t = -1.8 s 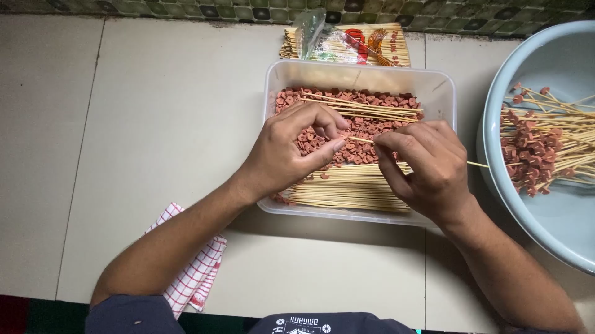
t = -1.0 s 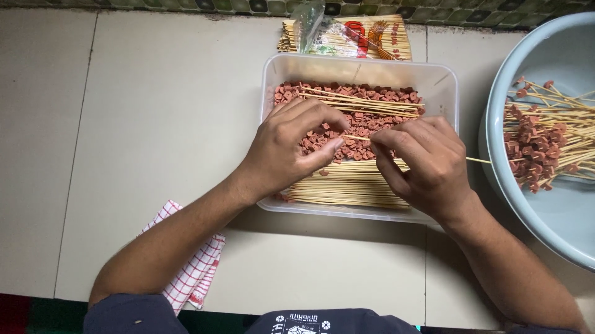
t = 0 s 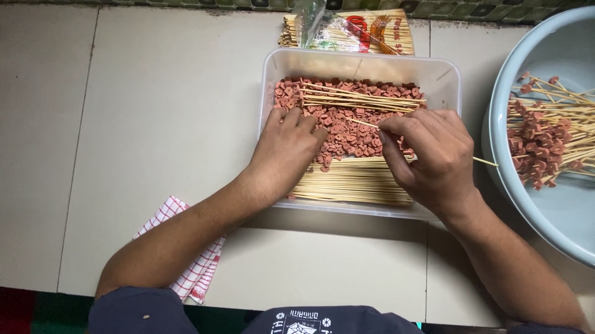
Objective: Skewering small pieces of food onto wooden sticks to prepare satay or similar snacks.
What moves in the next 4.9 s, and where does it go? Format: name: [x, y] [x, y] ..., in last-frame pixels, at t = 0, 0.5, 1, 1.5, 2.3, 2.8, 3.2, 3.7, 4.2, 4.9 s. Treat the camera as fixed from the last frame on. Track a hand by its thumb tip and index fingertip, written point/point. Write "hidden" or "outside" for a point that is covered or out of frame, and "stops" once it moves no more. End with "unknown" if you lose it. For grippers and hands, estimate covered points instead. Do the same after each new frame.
small sausage slice: hidden hidden [338, 123] [340, 126] [338, 126] [338, 124] [337, 124] [338, 126] [340, 133] [344, 135]
left hand: [310, 147]/[318, 138] [330, 135]/[336, 127] [332, 126]/[338, 121] [332, 128]/[337, 124] [336, 136]/[338, 120] [335, 133]/[340, 116] [333, 130]/[341, 115] [334, 133]/[340, 120] [335, 136]/[343, 124] [338, 140]/[346, 128]
right hand: [381, 125]/[382, 124] [382, 127]/[381, 124] [380, 132]/[379, 129] [380, 132]/[380, 130] [380, 132]/[379, 131] [380, 132]/[380, 131] [380, 131]/[380, 130] [379, 132]/[379, 133] [380, 135]/[378, 137] [377, 135]/[373, 138]

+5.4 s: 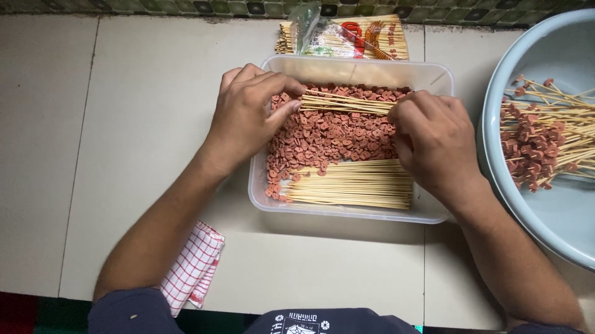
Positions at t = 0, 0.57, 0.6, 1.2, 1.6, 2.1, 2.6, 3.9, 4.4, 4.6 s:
left hand: [295, 107]/[301, 94] [288, 103]/[298, 90] [287, 102]/[297, 90] [284, 101]/[295, 94] [288, 99]/[298, 85] [338, 162]/[338, 153] [324, 183]/[323, 168] [315, 178]/[321, 162] [317, 172]/[320, 162] [317, 169]/[320, 161]
right hand: [398, 122]/[395, 122] [385, 137]/[377, 106] [385, 138]/[377, 106] [388, 140]/[373, 109] [387, 137]/[374, 112] [372, 156]/[366, 148] [364, 178]/[365, 174] [370, 181]/[370, 172] [371, 177]/[368, 170] [369, 176]/[369, 171]

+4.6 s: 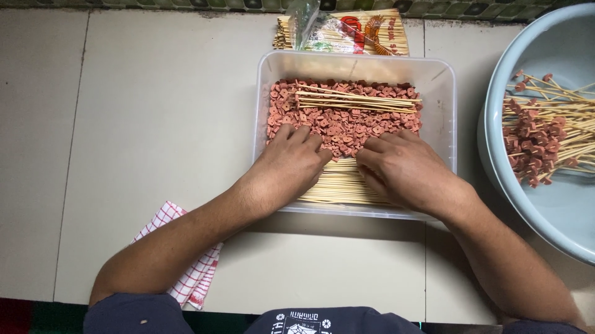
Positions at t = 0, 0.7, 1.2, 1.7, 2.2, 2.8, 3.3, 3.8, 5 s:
wooden skewer: hidden [387, 135] [397, 153] [401, 153] [403, 152] [406, 144] [406, 142] [405, 142] [408, 147]
left hand: [314, 165]/[317, 158] [313, 132]/[311, 125] [322, 151]/[323, 137] [289, 147]/[303, 140] [289, 145]/[300, 140] [323, 126]/[327, 119] [326, 121]/[328, 111] [329, 126]/[332, 104] [327, 135]/[334, 119]
right hand: [367, 172]/[366, 167] [375, 134]/[374, 129] [363, 155]/[350, 145] [364, 153]/[356, 147] [368, 148]/[358, 142] [381, 134]/[370, 128] [380, 132]/[372, 126] [380, 134]/[372, 127] [378, 138]/[368, 134]

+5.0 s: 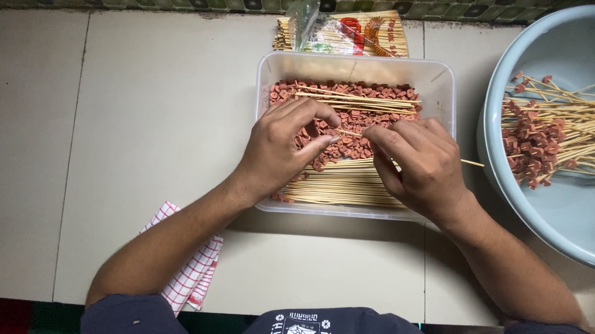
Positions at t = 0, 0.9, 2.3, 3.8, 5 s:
wooden skewer: [409, 148] [410, 145] [377, 118] [365, 118] hidden
bunch of sausage-tipped skewers: [358, 100] [358, 100] [358, 100] [358, 100] [366, 110]
small sausage slice: [337, 130] [340, 124] [314, 111] hidden hidden
left hand: [328, 136]/[335, 120] [339, 136]/[337, 112] [305, 115]/[308, 106] [315, 105]/[322, 81] [321, 114]/[329, 97]
right hand: [379, 139]/[369, 134] [380, 135]/[369, 131] [394, 123]/[386, 112] [387, 129]/[373, 99] [383, 115]/[388, 111]

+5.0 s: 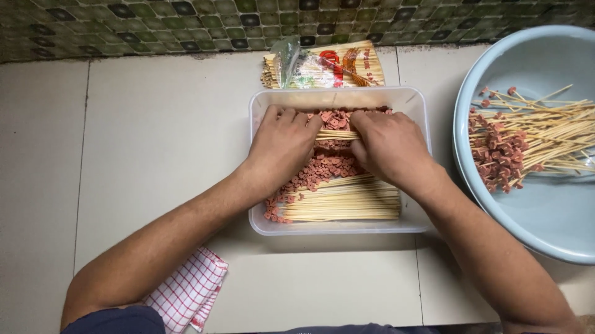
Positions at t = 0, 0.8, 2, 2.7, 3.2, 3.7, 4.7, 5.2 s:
bunch of sausage-tipped skewers: [342, 135] [447, 147] [588, 157] [578, 152] [562, 148] [562, 148] hidden hidden
left hand: [304, 139]/[309, 125] [407, 158]/[406, 143] [559, 168]/[558, 151] [549, 156]/[584, 134] [538, 147]/[562, 134] [534, 162]/[550, 128] [465, 178]/[483, 142] [368, 170]/[375, 156]
right hand: [359, 137]/[364, 134] [475, 153]/[492, 150] outside outside [593, 152]/[585, 138] outside/[585, 127] [517, 177]/[504, 148] [429, 176]/[424, 170]

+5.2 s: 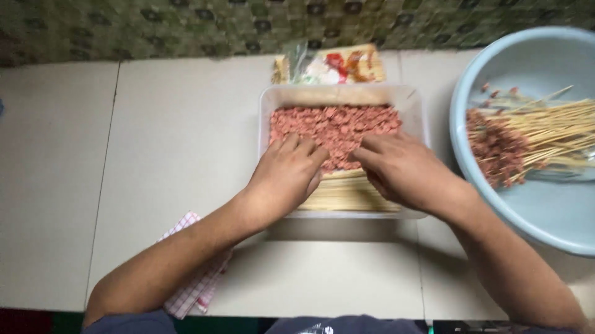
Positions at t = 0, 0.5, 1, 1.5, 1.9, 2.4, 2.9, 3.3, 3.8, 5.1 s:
wooden skewer: hidden hidden hidden hidden hidden hidden [333, 159] [340, 150] [350, 157] [347, 150]
pile of bare wooden skewers: [342, 193] [327, 194] [320, 194] [312, 189] [312, 193] [310, 198] [299, 202] stops
left hand: [316, 171]/[320, 156] [307, 188]/[308, 174] [304, 203]/[303, 174] [291, 201]/[294, 173] [292, 201]/[294, 184] [297, 195]/[295, 185] [290, 163]/[285, 157] [281, 155]/[282, 150] [261, 171]/[272, 159] [275, 147]/[279, 130]
right hand: [371, 168]/[365, 164] [348, 181]/[345, 172] [333, 192]/[337, 176] [337, 199]/[329, 172] [331, 197]/[327, 176] [324, 187]/[315, 172] [320, 162]/[307, 157] [329, 148]/[321, 150] [325, 156]/[317, 159] [327, 143]/[319, 142]

